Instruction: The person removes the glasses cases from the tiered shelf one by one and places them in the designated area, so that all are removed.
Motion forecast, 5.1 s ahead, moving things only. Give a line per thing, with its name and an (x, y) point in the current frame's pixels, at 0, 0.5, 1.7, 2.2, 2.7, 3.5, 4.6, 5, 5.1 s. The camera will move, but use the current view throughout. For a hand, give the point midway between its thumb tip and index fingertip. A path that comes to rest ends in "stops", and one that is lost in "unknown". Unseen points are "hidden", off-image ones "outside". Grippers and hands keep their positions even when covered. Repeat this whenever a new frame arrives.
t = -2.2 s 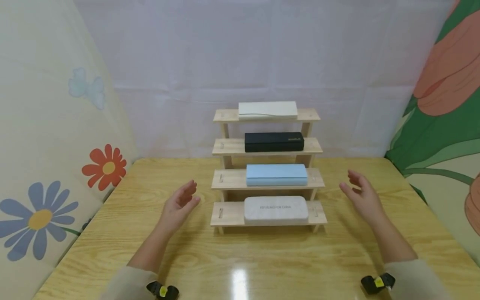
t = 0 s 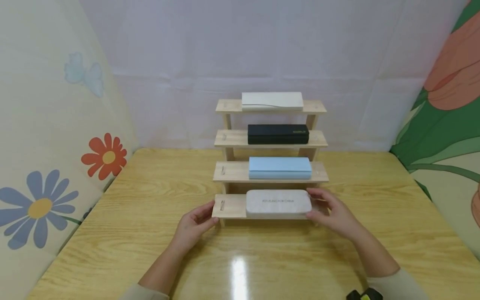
white rounded glasses case: (279, 202) (278, 202) (278, 202) (280, 206) (291, 203) (317, 191) (361, 171) (367, 174) (368, 175)
right hand: (290, 200) (279, 200) (269, 204) (272, 206) (281, 203) (310, 191) (353, 173) (359, 176) (360, 178)

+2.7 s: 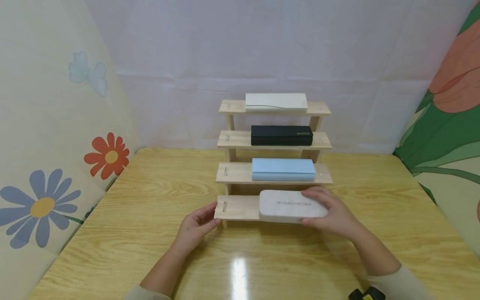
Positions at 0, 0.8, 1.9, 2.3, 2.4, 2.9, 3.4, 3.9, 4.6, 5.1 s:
white rounded glasses case: (294, 205) (321, 193) (365, 174) (372, 176) (372, 178) (374, 185) (377, 191) stops
right hand: (284, 205) (313, 193) (358, 175) (363, 179) (364, 180) (366, 186) (369, 191) stops

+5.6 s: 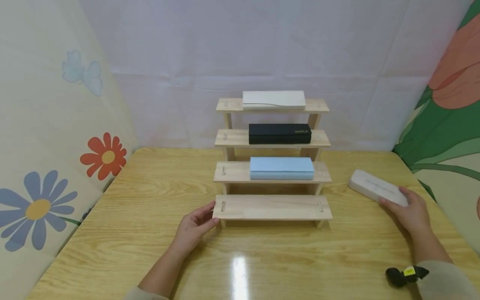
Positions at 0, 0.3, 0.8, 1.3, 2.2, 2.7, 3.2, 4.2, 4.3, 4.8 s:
white rounded glasses case: (378, 188) (379, 189) (380, 188) (379, 183) (377, 174) (372, 177) stops

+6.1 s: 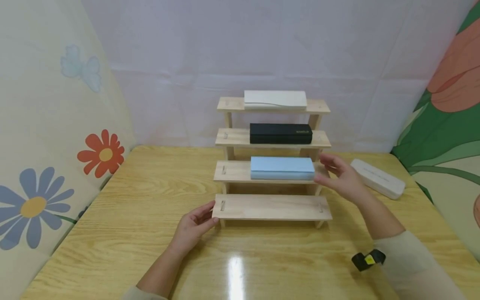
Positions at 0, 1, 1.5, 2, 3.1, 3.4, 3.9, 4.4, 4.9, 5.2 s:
light blue glasses case: (282, 168) (282, 168) (282, 169) (282, 168) (285, 169) (290, 169) (300, 169) (309, 170) (323, 171) (332, 172)
right hand: (300, 166) (283, 165) (277, 166) (271, 167) (275, 167) (280, 168) (290, 168) (299, 169) (313, 170) (322, 171)

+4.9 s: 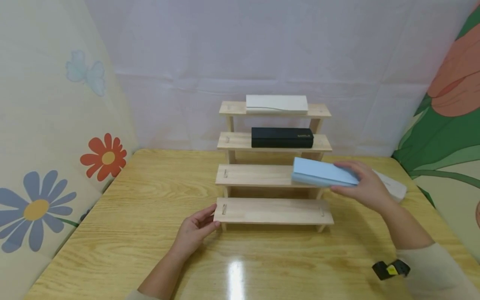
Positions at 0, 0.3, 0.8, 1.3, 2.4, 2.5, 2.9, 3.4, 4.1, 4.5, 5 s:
light blue glasses case: (325, 174) (334, 175) (347, 176) (363, 181) (379, 188) (380, 189) (380, 192) (378, 194) (376, 197) stops
right hand: (315, 173) (323, 175) (338, 177) (353, 182) (369, 191) (370, 192) (371, 195) (369, 195) (365, 197) stops

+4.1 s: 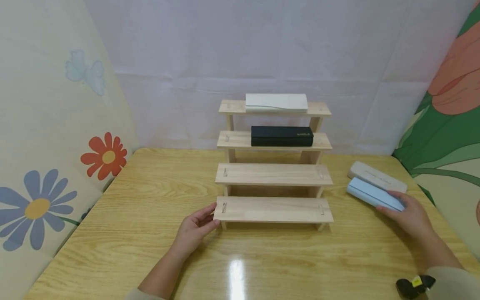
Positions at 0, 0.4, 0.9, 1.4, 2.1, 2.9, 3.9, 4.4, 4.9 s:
right hand: (365, 196) (363, 196) (362, 196) (362, 197) (370, 200) (372, 194) (371, 189) (368, 180) (359, 171)

